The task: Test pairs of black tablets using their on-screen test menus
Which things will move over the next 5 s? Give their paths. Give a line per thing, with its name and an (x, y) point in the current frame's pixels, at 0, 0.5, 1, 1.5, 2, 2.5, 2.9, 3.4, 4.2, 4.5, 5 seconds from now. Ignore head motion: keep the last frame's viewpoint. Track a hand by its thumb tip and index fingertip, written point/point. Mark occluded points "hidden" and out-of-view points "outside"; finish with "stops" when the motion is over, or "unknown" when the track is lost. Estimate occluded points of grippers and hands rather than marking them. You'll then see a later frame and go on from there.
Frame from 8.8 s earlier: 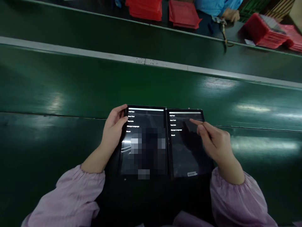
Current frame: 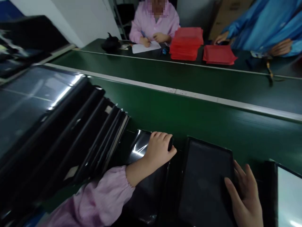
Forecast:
black tablet: (147, 177) (142, 174) (153, 165) (154, 162) (154, 161) stops
black tablet: (207, 183) (206, 184) (204, 178) stops
left hand: (172, 144)/(173, 138) (125, 164)/(127, 148) (138, 160)/(136, 144) (142, 155)/(140, 133) (150, 156)/(140, 131) (139, 162)/(136, 136) (140, 177)/(136, 139) (145, 167)/(134, 136) (140, 185)/(139, 145) (143, 183)/(141, 144) (134, 178)/(135, 143)
right hand: (223, 175)/(241, 161) (228, 188)/(233, 170) (227, 184)/(228, 166) (203, 187)/(196, 183) (229, 197)/(224, 195) outside/(191, 196) outside outside/(200, 200) outside/(193, 225) outside/(186, 213) outside/(179, 208)

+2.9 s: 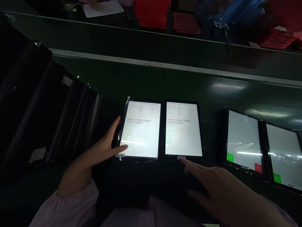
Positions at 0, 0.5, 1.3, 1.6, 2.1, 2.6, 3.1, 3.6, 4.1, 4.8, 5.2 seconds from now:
left hand: (128, 143)/(118, 116) (132, 136)/(114, 113) (131, 152)/(121, 119) (133, 150)/(123, 118) (122, 145)/(117, 119) (123, 148)/(117, 120) (124, 147)/(119, 121) (117, 126)/(116, 119) (116, 123)/(118, 120) stops
right hand: (194, 187)/(178, 171) (191, 173)/(181, 145) (194, 190)/(178, 162) (190, 189)/(172, 156) (184, 186)/(167, 156) (181, 185)/(166, 158) (183, 185)/(168, 160) (188, 154)/(189, 160) (193, 131)/(187, 125) (195, 129)/(190, 123) (198, 128)/(191, 123)

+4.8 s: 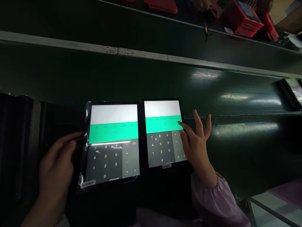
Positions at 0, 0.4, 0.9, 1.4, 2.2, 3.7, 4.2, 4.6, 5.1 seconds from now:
black tablet: (112, 144) (113, 143) (113, 142) (113, 142) (113, 142) stops
left hand: (77, 140)/(83, 136) (75, 141)/(81, 135) (75, 140)/(81, 134) (77, 139)/(82, 134) (78, 139)/(83, 134) (83, 131)/(87, 118) (96, 142)/(90, 117) (96, 142)/(90, 116) (93, 142)/(91, 117)
right hand: (180, 131)/(174, 123) (183, 130)/(175, 124) (164, 140)/(157, 138) (184, 129)/(175, 127) (183, 129)/(175, 123) (128, 135)/(127, 139) (106, 156)/(104, 153) (128, 136)/(127, 138) (124, 138)/(122, 134)

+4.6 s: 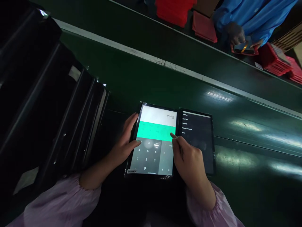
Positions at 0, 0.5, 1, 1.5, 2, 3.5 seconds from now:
black tablet: (154, 141) (158, 142) (184, 158) (183, 158) (189, 158) (181, 154)
left hand: (137, 136)/(138, 114) (137, 135)/(139, 115) (141, 121)/(140, 107) (145, 117)/(143, 102) (144, 116)/(143, 104) (146, 113)/(143, 101)
right hand: (173, 140)/(165, 140) (170, 141)/(162, 136) (200, 131)/(191, 134) (219, 132)/(212, 143) (197, 141)/(185, 143) (213, 126)/(207, 138)

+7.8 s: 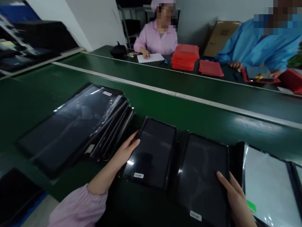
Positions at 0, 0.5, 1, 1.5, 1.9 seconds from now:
black tablet: (204, 178) (197, 174) (195, 174) stops
left hand: (141, 137)/(140, 131) (172, 140)/(170, 126) (176, 134)/(174, 125) (176, 134)/(176, 124) (143, 133)/(138, 125)
right hand: (214, 167)/(211, 164) (216, 166)/(226, 155) (218, 165)/(233, 154) (209, 163)/(233, 149) (214, 173)/(224, 158)

